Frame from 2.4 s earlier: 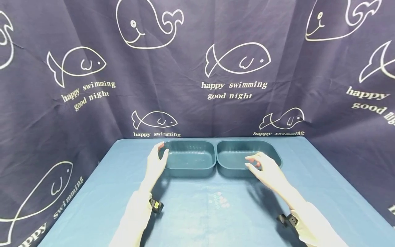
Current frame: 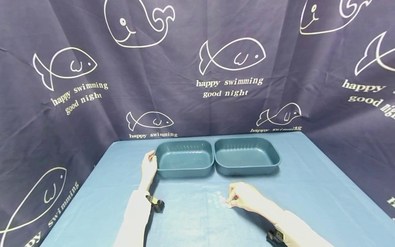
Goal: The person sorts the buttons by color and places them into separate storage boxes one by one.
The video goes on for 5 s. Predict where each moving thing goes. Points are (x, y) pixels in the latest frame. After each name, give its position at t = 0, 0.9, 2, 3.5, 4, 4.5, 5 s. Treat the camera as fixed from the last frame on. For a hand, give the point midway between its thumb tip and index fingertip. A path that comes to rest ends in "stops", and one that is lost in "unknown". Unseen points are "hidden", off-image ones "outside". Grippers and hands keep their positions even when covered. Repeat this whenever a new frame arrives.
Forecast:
small pink button: (229, 205) (227, 205) (225, 196) (207, 166) (201, 160) (196, 159) (194, 158)
right hand: (231, 206) (231, 207) (231, 197) (211, 166) (205, 162) (200, 160) (197, 159)

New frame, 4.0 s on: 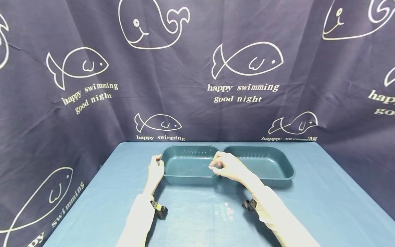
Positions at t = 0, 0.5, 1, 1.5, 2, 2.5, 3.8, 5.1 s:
small pink button: (210, 167) (205, 166) (202, 165) (199, 164) (198, 162) (199, 169) stops
right hand: (214, 170) (209, 168) (206, 166) (202, 165) (201, 164) (202, 165) (209, 166) (223, 183)

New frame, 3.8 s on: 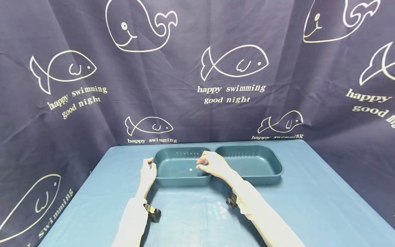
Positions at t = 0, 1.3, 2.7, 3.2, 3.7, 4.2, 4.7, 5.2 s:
right hand: (201, 166) (214, 182) (225, 196) (226, 206) (228, 212) stops

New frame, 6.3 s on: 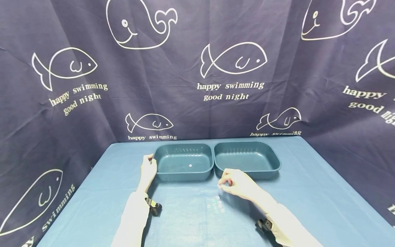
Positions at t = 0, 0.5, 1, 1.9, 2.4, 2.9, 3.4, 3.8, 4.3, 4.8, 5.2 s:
small pink button: (218, 186) (212, 182) (208, 177) (200, 167) (197, 164) (193, 162) (192, 162) (192, 162) (193, 161) (194, 165) (194, 165)
right hand: (223, 188) (216, 183) (210, 179) (203, 168) (200, 166) (197, 163) (195, 162) (195, 162) stops

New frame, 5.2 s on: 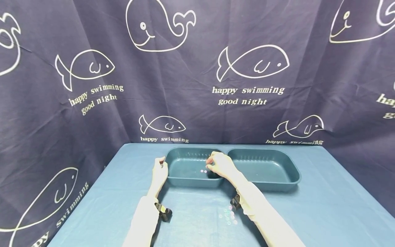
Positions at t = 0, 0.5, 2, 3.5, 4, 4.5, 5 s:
right hand: (210, 166) (212, 167) (229, 181) (234, 194) (234, 195) (234, 198) (236, 208)

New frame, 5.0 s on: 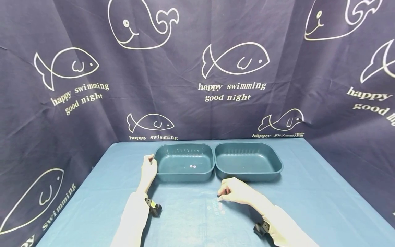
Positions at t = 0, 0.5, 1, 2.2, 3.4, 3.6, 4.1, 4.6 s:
small pink button: (218, 200) (218, 200) (219, 199) (218, 197) (219, 189) (218, 186) (214, 180) (209, 172)
right hand: (223, 199) (223, 200) (223, 202) (222, 198) (224, 191) (223, 188) (218, 182) (213, 174)

